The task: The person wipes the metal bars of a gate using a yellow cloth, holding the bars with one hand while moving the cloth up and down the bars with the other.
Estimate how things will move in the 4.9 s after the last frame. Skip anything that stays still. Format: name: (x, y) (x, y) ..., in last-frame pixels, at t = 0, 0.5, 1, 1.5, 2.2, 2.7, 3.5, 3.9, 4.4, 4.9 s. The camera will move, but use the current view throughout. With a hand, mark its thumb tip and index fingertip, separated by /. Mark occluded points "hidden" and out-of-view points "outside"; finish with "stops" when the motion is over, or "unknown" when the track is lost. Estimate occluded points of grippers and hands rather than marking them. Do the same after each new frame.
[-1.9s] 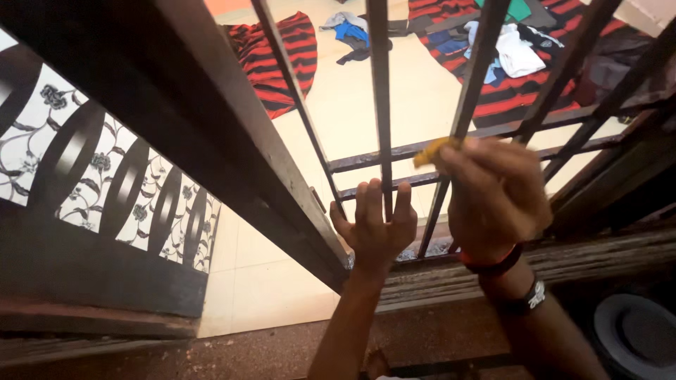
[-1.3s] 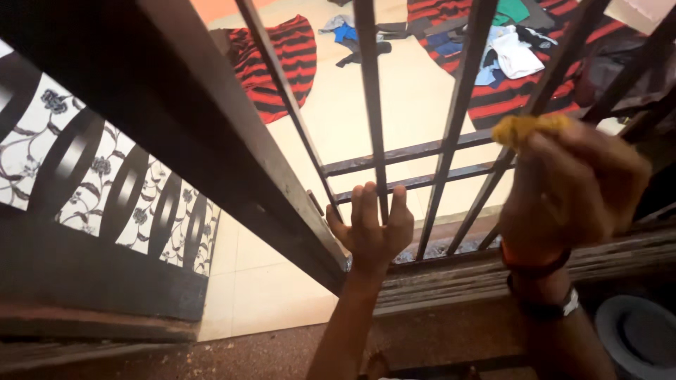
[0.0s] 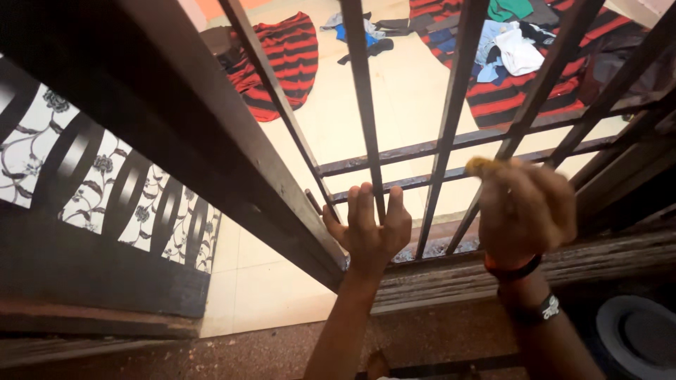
yellow cloth: (483, 167) (504, 136) (489, 122) (487, 135) (487, 121) (501, 112) (488, 168) (498, 127) (506, 110) (490, 140)
left hand: (394, 199)/(394, 190) (394, 198)/(392, 185) (388, 190)/(391, 166) (436, 195)/(442, 187) (441, 176)/(443, 165) (439, 177)/(442, 166) (439, 179)/(441, 168) (440, 177)/(441, 169) stops
right hand: (489, 166)/(499, 167) (490, 149)/(493, 151) (500, 129)/(500, 125) (494, 139)/(497, 136) (498, 133)/(509, 138) (515, 131)/(522, 130) (480, 181)/(492, 178) (505, 147)/(512, 142) (511, 134)/(520, 124) (500, 149)/(504, 147)

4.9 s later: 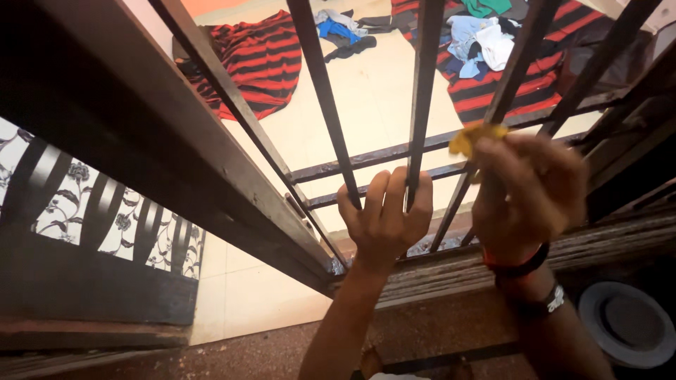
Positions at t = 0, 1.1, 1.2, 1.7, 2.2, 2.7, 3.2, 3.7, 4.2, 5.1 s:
yellow cloth: (473, 139) (439, 199) (449, 184) (445, 194) (453, 159) (455, 149) (554, 122) (516, 143) (486, 194) (512, 126)
left hand: (420, 178)/(420, 172) (413, 193)/(411, 172) (413, 194)/(412, 171) (425, 203)/(421, 168) (428, 202)/(417, 167) (408, 184)/(410, 172) (410, 192)/(405, 171) (413, 193)/(403, 167) (418, 194)/(406, 167) (407, 190)/(403, 168)
right hand: (483, 148)/(487, 147) (448, 206)/(443, 204) (455, 194)/(450, 190) (452, 199)/(448, 193) (464, 172)/(460, 163) (466, 161)/(462, 155) (528, 148)/(545, 140) (531, 163)/(537, 161) (490, 205)/(484, 198) (507, 158)/(512, 153)

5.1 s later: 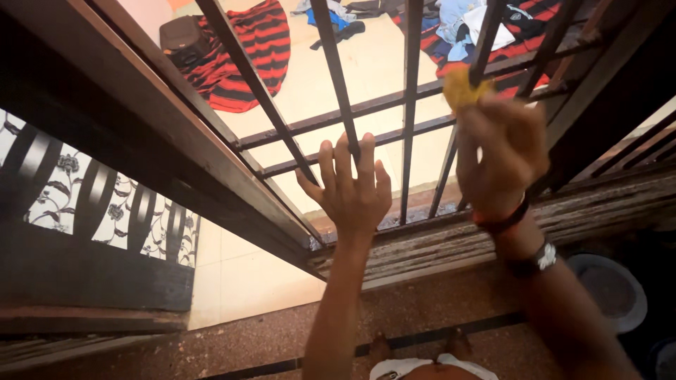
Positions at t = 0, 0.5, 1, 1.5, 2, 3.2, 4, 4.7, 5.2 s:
yellow cloth: (464, 89) (474, 84) (463, 95) (460, 107) (454, 108) (532, 68) (503, 116) (543, 115) (545, 109)
right hand: (461, 121)/(464, 114) (480, 117)/(479, 104) (475, 106)/(487, 95) (471, 121)/(474, 105) (468, 117)/(475, 106) (530, 79)/(539, 77) (506, 120)/(508, 119) (542, 119)/(538, 122) (547, 113)/(558, 115)

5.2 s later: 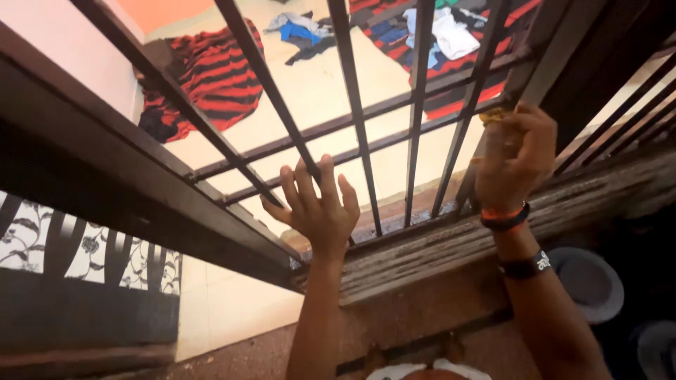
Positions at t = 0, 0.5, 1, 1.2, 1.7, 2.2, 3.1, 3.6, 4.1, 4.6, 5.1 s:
yellow cloth: (494, 117) (488, 133) (476, 163) (514, 119) (485, 153) (468, 195) (455, 139) (453, 161) (441, 192) (442, 188) (457, 151)
right hand: (497, 120)/(507, 122) (492, 139)/(511, 107) (478, 161)/(494, 136) (504, 117)/(531, 90) (482, 155)/(492, 138) (465, 192)/(477, 181) (438, 137)/(453, 127) (432, 155)/(441, 134) (423, 185)/(424, 177) (424, 181)/(424, 172) (435, 144)/(438, 138)

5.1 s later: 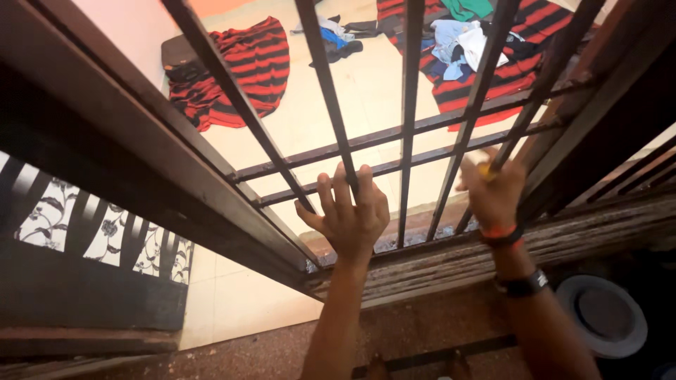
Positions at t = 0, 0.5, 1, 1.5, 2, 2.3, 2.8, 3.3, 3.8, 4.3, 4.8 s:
yellow cloth: (486, 170) (493, 156) (486, 183) (475, 200) (465, 217) (493, 174) (476, 194) (473, 194) (463, 215) (460, 234) (456, 254)
left hand: (365, 183)/(363, 166) (367, 183)/(364, 166) (368, 184)/(364, 165) (366, 186)/(364, 166) (366, 187)/(363, 167) (365, 185)/(361, 167) (365, 184)/(362, 167) (364, 184)/(361, 167) (366, 182)/(362, 165) (371, 184)/(363, 162) (447, 263)/(450, 241)
right hand: (464, 161)/(466, 155) (470, 154)/(491, 125) (462, 169)/(487, 164) (452, 193)/(473, 182) (447, 214)/(463, 201) (464, 172)/(481, 169) (489, 174)/(478, 176) (492, 198)/(469, 199) (482, 208)/(460, 202) (466, 197)/(459, 206) (453, 255)/(450, 233)

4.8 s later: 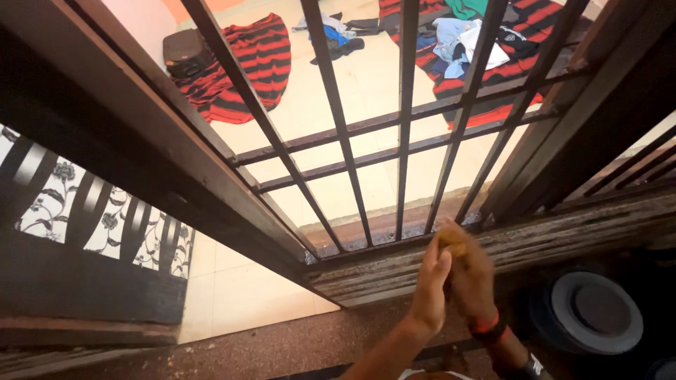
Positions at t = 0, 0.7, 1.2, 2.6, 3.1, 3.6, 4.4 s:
yellow cloth: (451, 244) (444, 176) (456, 165) (448, 178) (452, 163) (448, 159) (442, 189)
left hand: (442, 252)/(446, 231) (465, 164)/(453, 169) (461, 179)/(450, 151) (458, 197)/(450, 156) (471, 168)/(449, 156) (471, 158)/(466, 165) (467, 172)/(445, 186)
right hand: (448, 244)/(445, 222) (443, 183)/(470, 177) (456, 172)/(471, 175) (473, 186)/(467, 180) (481, 182)/(467, 181) (475, 178)/(465, 174) (473, 178)/(466, 180)

